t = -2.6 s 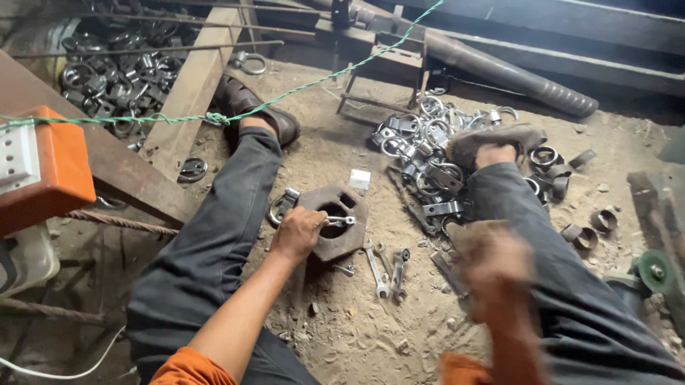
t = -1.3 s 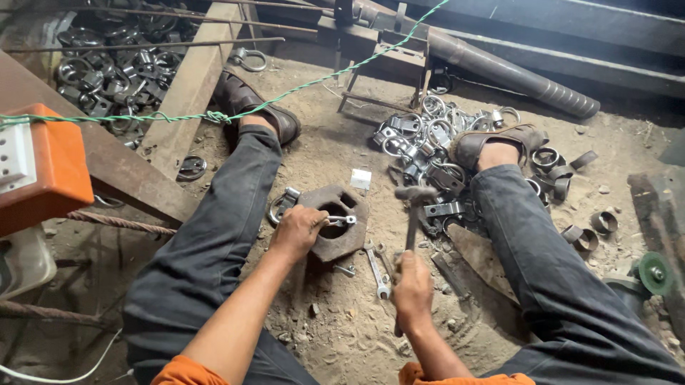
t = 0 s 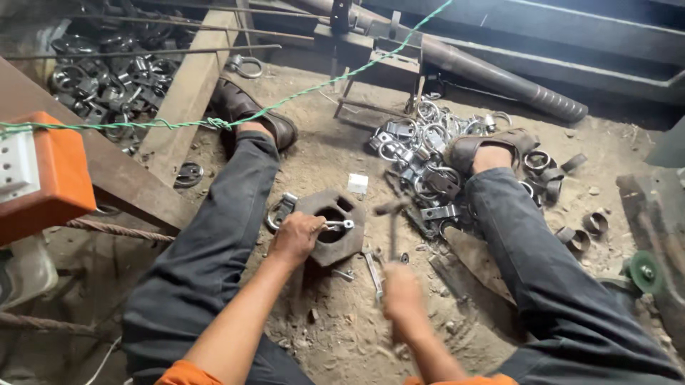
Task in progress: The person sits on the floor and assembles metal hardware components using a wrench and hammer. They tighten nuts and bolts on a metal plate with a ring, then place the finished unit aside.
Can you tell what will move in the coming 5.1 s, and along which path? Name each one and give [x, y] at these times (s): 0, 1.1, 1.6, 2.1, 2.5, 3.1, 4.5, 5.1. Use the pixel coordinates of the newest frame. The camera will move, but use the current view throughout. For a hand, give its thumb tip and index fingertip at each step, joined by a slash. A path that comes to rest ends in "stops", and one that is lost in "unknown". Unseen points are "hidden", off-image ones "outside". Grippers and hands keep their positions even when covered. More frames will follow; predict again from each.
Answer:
hammer: [393, 246] [413, 230] [433, 221] [432, 228] [435, 227] [382, 234] [413, 225] [409, 242]
steel shackle ring: [336, 225] [331, 211] [378, 233] [386, 243] [346, 223] [338, 222] [341, 218] [347, 218]
left hand: [323, 226]/[323, 223] [316, 204]/[324, 205] [362, 229]/[371, 230] [375, 247]/[373, 243] [330, 217]/[335, 220] [321, 222]/[328, 220] [326, 212]/[334, 216] [331, 212]/[340, 215]
right hand: [383, 278]/[384, 272] [399, 255]/[397, 265] [391, 244]/[398, 242] [396, 246]/[401, 245] [415, 241]/[413, 247] [382, 260]/[369, 267] [404, 252]/[406, 259] [418, 267]/[424, 260]

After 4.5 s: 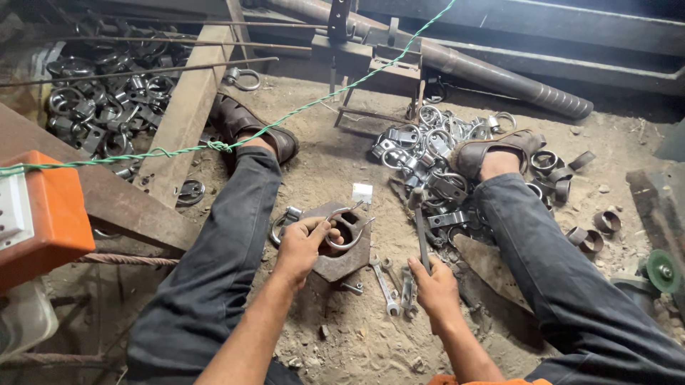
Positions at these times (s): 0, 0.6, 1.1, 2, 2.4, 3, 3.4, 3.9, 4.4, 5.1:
hammer: [422, 237] [416, 252] [432, 261] [432, 261] [432, 261] [414, 259] [417, 266] [420, 267] [485, 261] [419, 278]
steel shackle ring: [344, 229] [350, 228] [361, 232] [383, 245] [378, 258] [377, 240] [380, 238] [381, 244] stops
left hand: [328, 223]/[337, 227] [333, 222]/[342, 225] [346, 229]/[355, 232] [371, 252]/[376, 247] [370, 265]/[374, 253] [366, 240]/[372, 234] [368, 236]/[367, 238] [367, 239]/[372, 237] [366, 242]/[371, 235] [360, 238]/[367, 238]
right hand: [410, 260]/[412, 266] [424, 273]/[431, 265] [405, 255]/[402, 246] [398, 256]/[394, 249] [394, 257]/[385, 254] [410, 273]/[418, 263] [424, 282]/[428, 276] [436, 284]/[435, 277] [477, 290]/[461, 295] [421, 309]/[409, 327]

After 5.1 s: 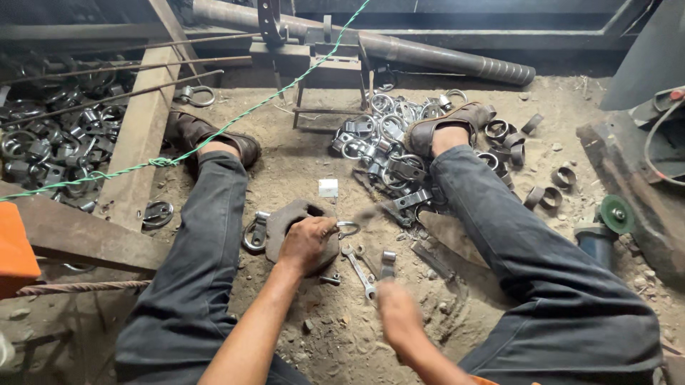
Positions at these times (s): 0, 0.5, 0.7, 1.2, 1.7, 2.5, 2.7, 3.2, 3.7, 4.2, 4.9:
hammer: [377, 248] [407, 223] [400, 231] [386, 233] stops
steel shackle ring: [347, 229] [336, 214] [331, 213] [347, 227] [346, 233] [336, 215] [340, 228] [340, 235] [340, 240] stops
steel plate with rolled end: [387, 265] [387, 265] [387, 265] [387, 265] [387, 265] [392, 257] [393, 257] [363, 240] [365, 245] [362, 247] [349, 237]
left hand: [329, 225]/[335, 223] [320, 220]/[324, 219] [318, 217]/[323, 211] [342, 236]/[342, 226] [359, 258]/[337, 205] [338, 222]/[340, 220] [353, 237]/[349, 212] [360, 260]/[357, 221] [355, 263]/[359, 225] [353, 267]/[362, 230] [347, 229]/[352, 231]
right hand: [392, 280]/[385, 299] [415, 241]/[423, 243] [413, 247]/[418, 240] [357, 252]/[370, 205] [367, 252]/[369, 220] [381, 266]/[398, 259] [384, 265]/[398, 258] [368, 254]/[369, 236] [369, 252]/[370, 231] [368, 253]/[367, 232] [353, 251]/[351, 240]

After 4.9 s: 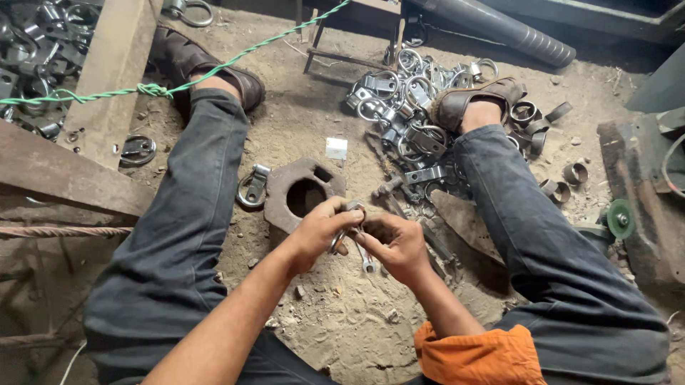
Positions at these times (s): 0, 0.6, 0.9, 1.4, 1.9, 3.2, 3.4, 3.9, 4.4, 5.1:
steel shackle ring: [345, 226] [323, 215] [317, 207] [311, 208] [324, 214] [348, 262] [346, 255] [350, 255] [358, 260] [370, 255]
steel plate with rolled end: [358, 219] [344, 219] [343, 208] [337, 205] [349, 221] [388, 225] [377, 215] [376, 207] [364, 204] [358, 201]
steel bolt: [327, 248] [327, 248] [325, 250] [323, 253] [406, 225] [431, 220] [435, 237] [379, 223] [376, 233] [379, 229]
left hand: [359, 211]/[361, 213] [327, 187]/[329, 194] [316, 179]/[324, 187] [307, 176]/[321, 183] [327, 190]/[334, 196] [360, 234]/[363, 255] [355, 228]/[360, 246] [360, 225]/[372, 232] [367, 225]/[370, 219] [358, 221]/[364, 213]
right hand: [360, 235]/[359, 223] [355, 238]/[354, 237] [321, 255]/[322, 249] [321, 261]/[325, 252] [421, 227]/[415, 215] [397, 223]/[404, 201] [432, 216]/[424, 203] [383, 224]/[388, 214] [383, 226]/[392, 228] [390, 224]/[399, 221]

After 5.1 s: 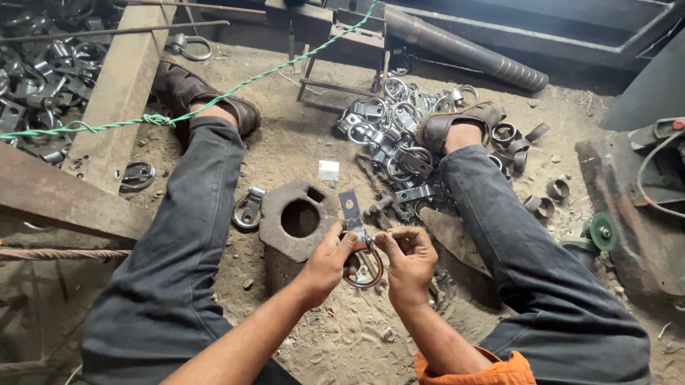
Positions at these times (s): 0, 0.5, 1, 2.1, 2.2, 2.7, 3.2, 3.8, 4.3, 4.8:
steel shackle ring: [364, 266] [356, 260] [358, 262] [360, 270] [347, 264] [321, 230] [316, 230] [353, 281] [356, 286] [348, 276]
steel plate with rolled end: [351, 214] [360, 209] [352, 208] [331, 211] [325, 203] [312, 183] [308, 184] [355, 223] [350, 229] [340, 223]
steel bolt: [372, 241] [378, 233] [370, 231] [352, 241] [344, 240] [320, 214] [320, 214] [361, 258] [360, 265] [350, 258]
small nut: hidden hidden hidden hidden hidden hidden [332, 275] [369, 263] [367, 269] [355, 259]
left hand: [352, 234]/[358, 226] [365, 243]/[361, 219] [360, 241]/[363, 226] [342, 233]/[353, 242] [343, 217]/[342, 232] [324, 206]/[320, 211] [315, 199]/[320, 209] [354, 236]/[354, 257] [352, 245]/[356, 262] [343, 237]/[347, 254]
right hand: [383, 236]/[391, 233] [371, 248]/[385, 233] [370, 249]/[376, 230] [353, 256]/[341, 263] [347, 263]/[340, 269] [337, 265]/[335, 265] [330, 280]/[336, 272] [375, 267]/[377, 258] [373, 274]/[373, 264] [361, 265]/[359, 252]

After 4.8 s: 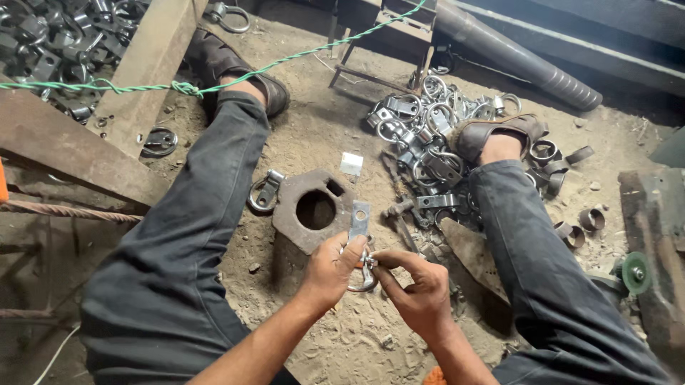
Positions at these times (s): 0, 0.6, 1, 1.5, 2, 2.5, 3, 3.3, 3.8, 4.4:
steel shackle ring: [361, 277] [362, 277] [361, 277] [355, 255] [338, 241] [328, 231] [354, 248] [348, 259] [357, 270] [375, 248]
steel plate with rolled end: [360, 221] [361, 223] [362, 222] [355, 219] [348, 212] [339, 221] [346, 231] [345, 239] [361, 251] [375, 262]
steel bolt: [365, 259] [366, 259] [366, 256] [367, 242] [350, 233] [339, 224] [348, 221] [351, 221] [366, 235] [376, 284]
small nut: [371, 262] [372, 262] [372, 260] [374, 245] [362, 234] [350, 225] [362, 221] [366, 227] [381, 240] hidden
rusty wrench: hidden [383, 280] [383, 280] [383, 280] [374, 264] [374, 263] [394, 247] [399, 254] [399, 255] [405, 244]
left hand: [361, 236]/[362, 254] [363, 239]/[362, 254] [362, 238]/[364, 255] [370, 244]/[364, 248] [357, 246]/[356, 234] [337, 241]/[333, 197] [351, 234]/[352, 226] [345, 230]/[356, 228] [363, 246]/[368, 239] [383, 291]/[395, 271]
right hand: [376, 268]/[376, 255] [389, 259]/[379, 258] [376, 269]/[380, 252] [394, 247]/[391, 241] [383, 287]/[388, 283] [381, 282]/[391, 281] [392, 267]/[386, 252] [395, 270]/[388, 260] [381, 268]/[380, 255] [395, 256]/[380, 248]

